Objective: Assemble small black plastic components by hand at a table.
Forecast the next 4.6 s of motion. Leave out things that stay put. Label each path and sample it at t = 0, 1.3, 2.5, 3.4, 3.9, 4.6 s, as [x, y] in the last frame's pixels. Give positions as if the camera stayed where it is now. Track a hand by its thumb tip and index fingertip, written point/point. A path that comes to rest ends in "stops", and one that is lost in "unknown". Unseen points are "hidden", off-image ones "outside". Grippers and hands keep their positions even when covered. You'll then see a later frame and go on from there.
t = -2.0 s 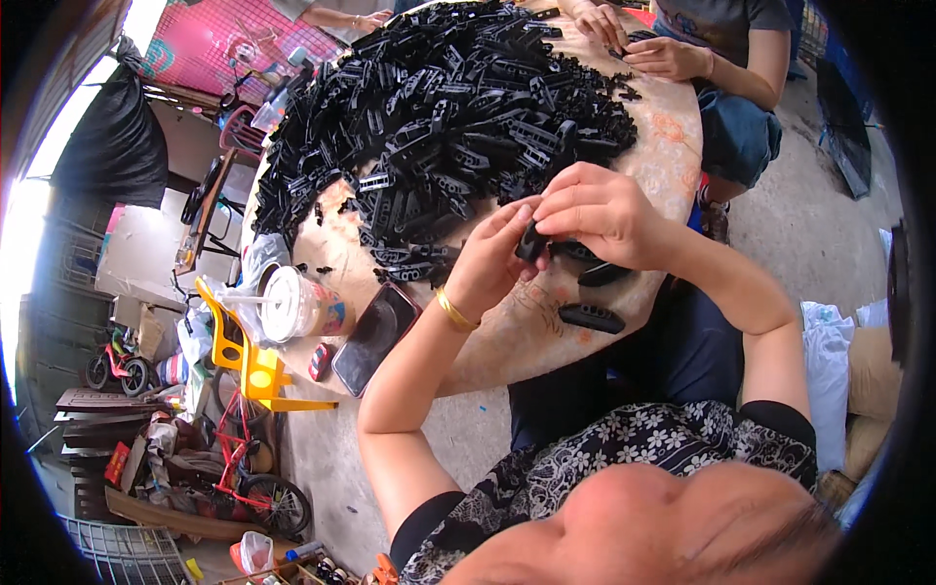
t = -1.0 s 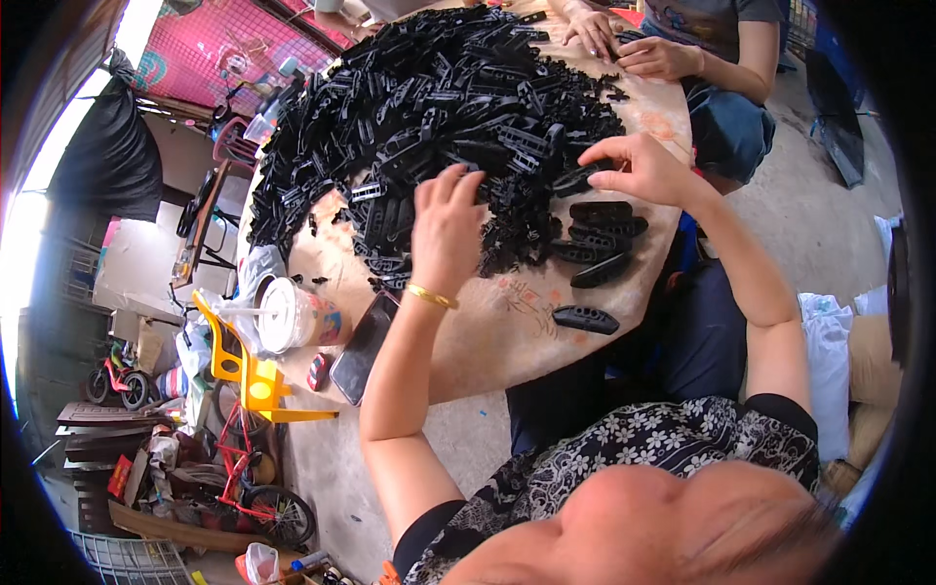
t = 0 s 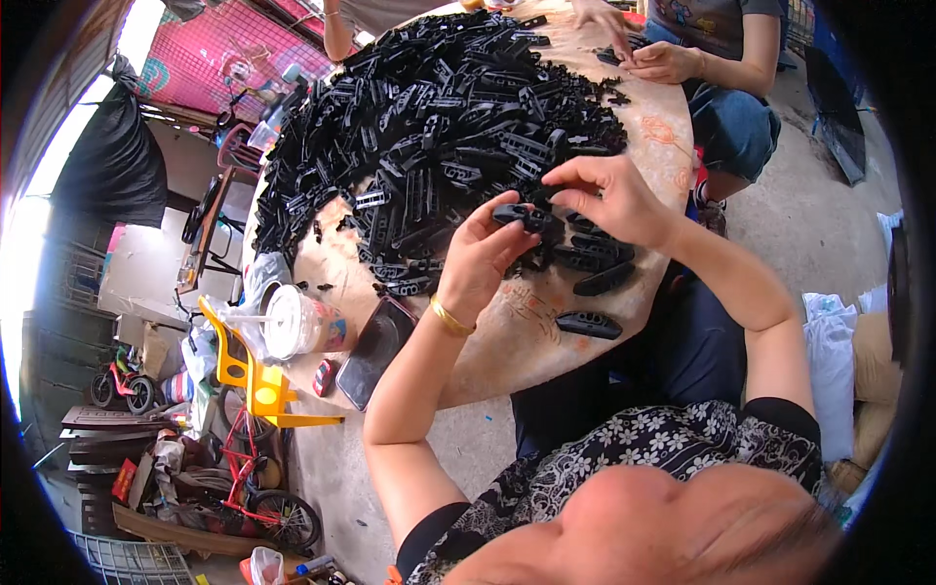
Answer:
black oblong plastic shell: [522, 216] [519, 224] [604, 217] stops
black oblong plastic shell: hidden hidden [456, 184] [518, 216] [528, 251] [546, 196]
left hand: [515, 222]/[514, 194] [527, 228]/[522, 203] [463, 187]/[448, 172] [501, 211]/[517, 187] [516, 219]/[544, 228] [526, 222]/[510, 187]
right hand: [558, 199]/[550, 181] [553, 233]/[544, 211] [570, 151]/[572, 141] [548, 205]/[536, 197] [560, 234]/[541, 234] [581, 195]/[569, 174]

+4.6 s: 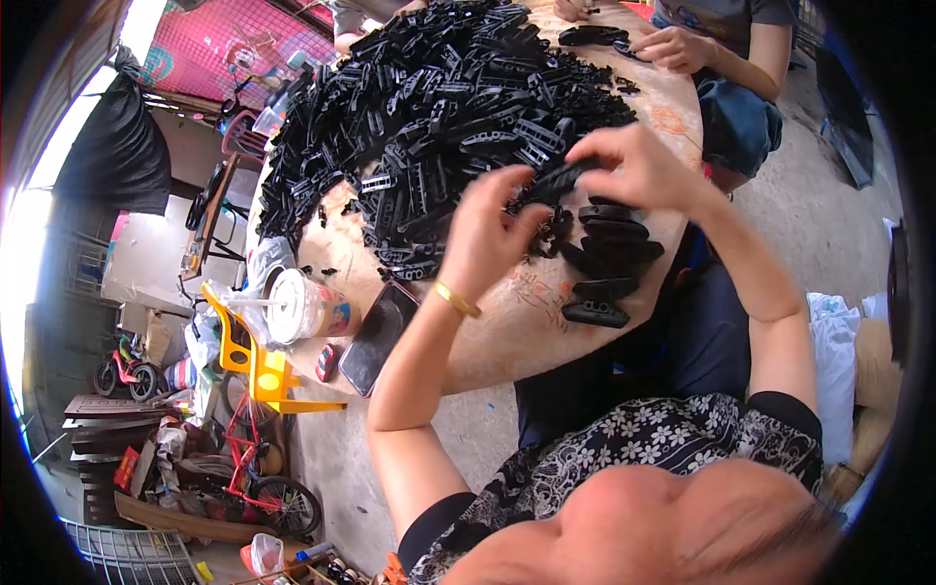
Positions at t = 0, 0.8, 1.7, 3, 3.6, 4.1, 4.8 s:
black oblong plastic shell: [554, 181] [607, 186] hidden hidden hidden hidden hidden
black oblong plastic shell: hidden [454, 169] [523, 201] [609, 188] hidden hidden hidden
black oblong plastic shell: hidden hidden hidden [491, 187] [535, 200] [526, 210] [538, 221]
left hand: [534, 208]/[518, 172] [466, 181]/[447, 155] [532, 206]/[525, 184] [495, 191]/[488, 172] [529, 209]/[523, 184] [509, 189]/[534, 180] [545, 240]/[545, 208]
right hand: [590, 182]/[578, 160] [595, 157]/[601, 148] [559, 215]/[553, 204] [580, 157]/[577, 142] [552, 183]/[548, 175] [555, 196]/[557, 185] [563, 234]/[543, 200]

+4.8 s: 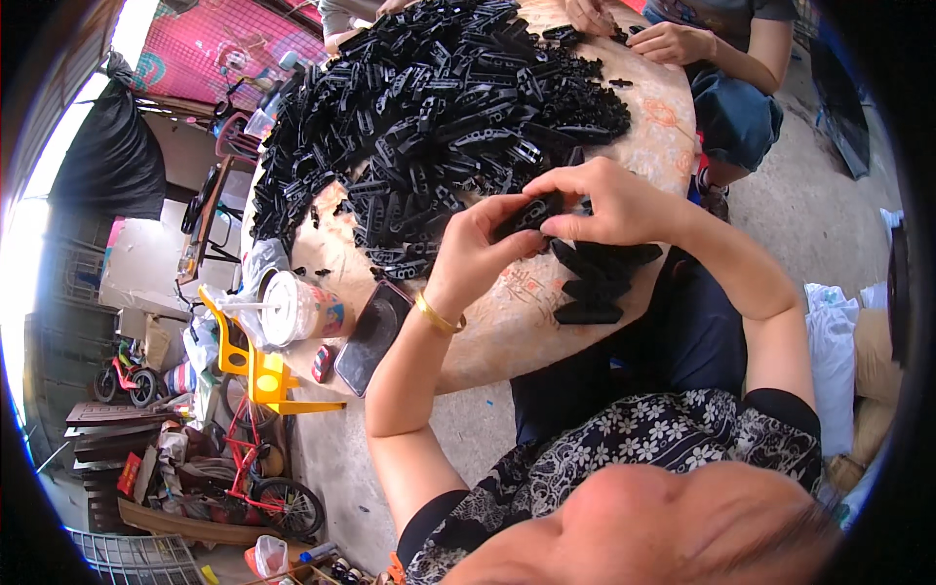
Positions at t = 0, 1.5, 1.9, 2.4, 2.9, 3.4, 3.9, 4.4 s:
black oblong plastic shell: [529, 216] [615, 242] [615, 242] [615, 242] [615, 242] [615, 242] hidden hidden
black oblong plastic shell: hidden [493, 201] [526, 205] [512, 200] [528, 203] [609, 188] hidden hidden
black oblong plastic shell: [588, 313] [588, 313] [588, 313] [588, 313] [588, 313] [606, 319] hidden hidden
bunch of black plastic shells: [601, 269] [601, 269] [601, 269] [601, 269] [601, 269] [607, 260] [651, 256] [687, 231]
left hand: [537, 236]/[537, 204] [506, 190]/[486, 168] [533, 212]/[515, 186] [522, 201]/[514, 181] [541, 217]/[520, 181] [604, 353]/[611, 274] [641, 323]/[669, 289] [658, 290]/[658, 274]
right hand: [555, 230]/[534, 196] [561, 182]/[555, 165] [547, 193]/[541, 180] [550, 212]/[546, 202] [549, 215]/[531, 183] [607, 216]/[590, 187] [674, 273]/[651, 225] [694, 267]/[683, 211]

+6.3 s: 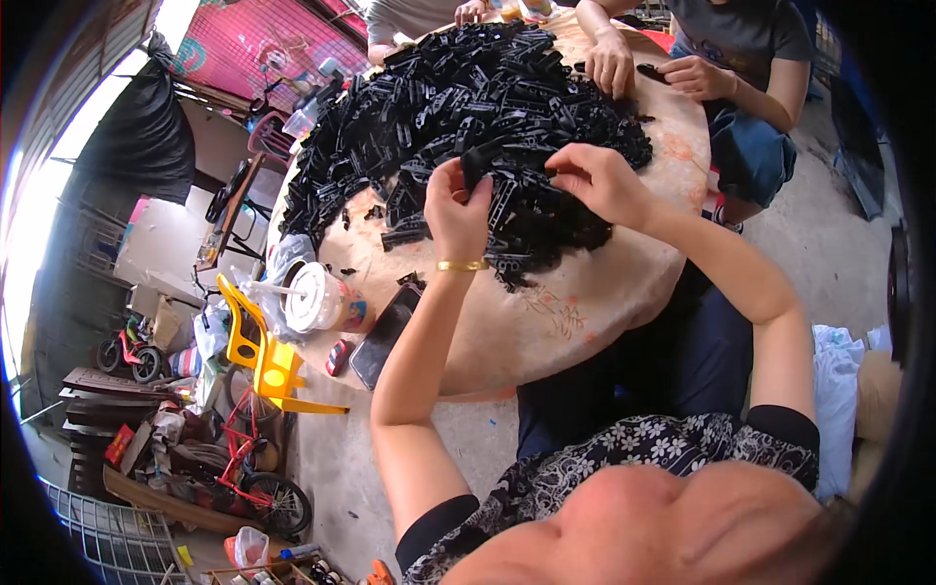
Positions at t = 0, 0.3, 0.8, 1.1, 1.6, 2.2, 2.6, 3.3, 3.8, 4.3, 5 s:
black oblong plastic shell: [472, 170] [545, 218] [543, 219] [542, 226] [585, 263] [577, 299] stops
black oblong plastic shell: hidden hidden hidden hidden hidden [494, 203] [544, 240] [547, 231] [543, 228] [555, 235] [589, 259]
left hand: [489, 183]/[470, 167] [545, 226]/[539, 196] [547, 229]/[541, 204] [550, 232]/[544, 209] [534, 270]/[522, 219] [503, 216]/[486, 192] [546, 251]/[546, 224] [553, 245]/[547, 217] [553, 242]/[546, 219] [560, 254]/[553, 225] [530, 220]/[510, 190]
right hand: [554, 187]/[555, 173] [561, 207]/[559, 198] [576, 220]/[569, 211] [579, 235]/[564, 219] [601, 276]/[593, 254] [602, 241]/[603, 222] [599, 242]/[600, 230] [589, 219]/[591, 205] [575, 237]/[570, 229] [571, 264]/[554, 228] [589, 264]/[589, 242]

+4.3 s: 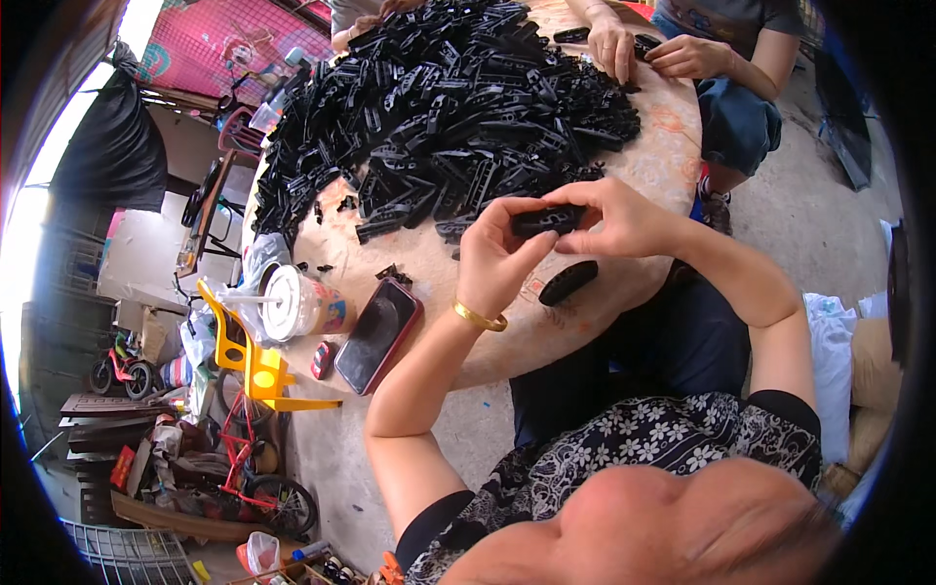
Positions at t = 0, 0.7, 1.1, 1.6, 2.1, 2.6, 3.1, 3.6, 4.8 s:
black oblong plastic shell: [547, 221] [586, 246] stops
black oblong plastic shell: hidden hidden [520, 183] [537, 203] [531, 202] [521, 195] [537, 231] [554, 221] [586, 242]
left hand: [549, 235]/[540, 204] [514, 199]/[491, 169] [523, 197]/[512, 168] [540, 209]/[525, 175] [541, 211]/[529, 185] [509, 190]/[526, 176] [524, 204]/[551, 216] [556, 243]/[549, 211] [532, 218]/[529, 187]
right hand: [561, 245]/[541, 207] [580, 244]/[578, 220] [562, 161]/[551, 155] [561, 181]/[559, 166] [551, 199]/[553, 184] [556, 194]/[553, 179] [569, 220]/[554, 209] [570, 235]/[551, 203] [572, 178]/[562, 165]

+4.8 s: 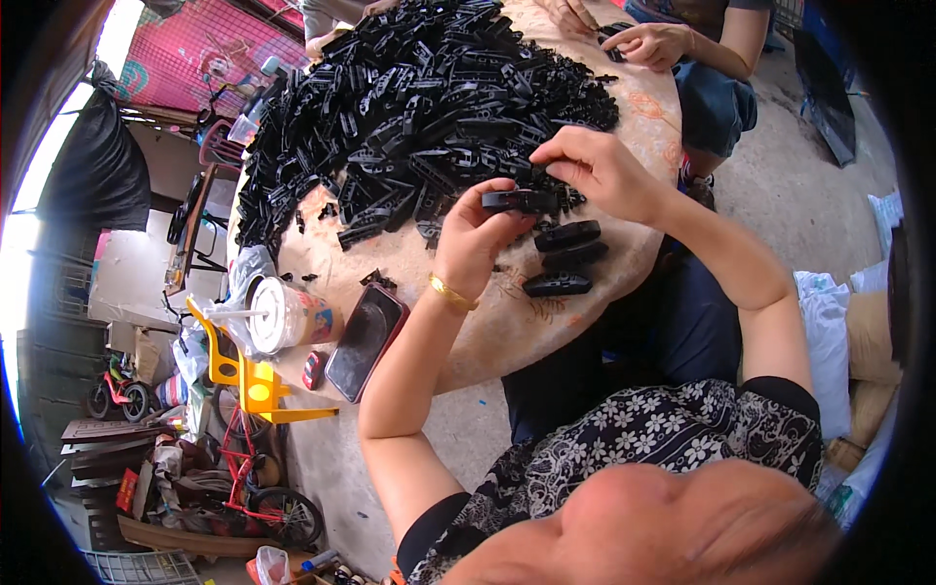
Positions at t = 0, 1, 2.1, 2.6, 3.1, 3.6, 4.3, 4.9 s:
black oblong plastic shell: [519, 200] [520, 202] [633, 243] [633, 243] [633, 243] hidden hidden hidden
black oblong plastic shell: hidden hidden [476, 204] [524, 202] [526, 204] [523, 205] [585, 239] [614, 261]
left hand: [513, 214]/[507, 183] [521, 211]/[509, 183] [482, 199]/[474, 191] [519, 211]/[509, 183] [526, 217]/[515, 187] [520, 214]/[510, 188] [491, 277]/[467, 231] [501, 218]/[498, 194]
right hand: [550, 171]/[539, 160] [541, 215]/[534, 192] [579, 200]/[564, 188] [545, 170]/[539, 163] [547, 198]/[539, 183] [541, 221]/[533, 201] [592, 266]/[560, 239] [592, 208]/[579, 194]

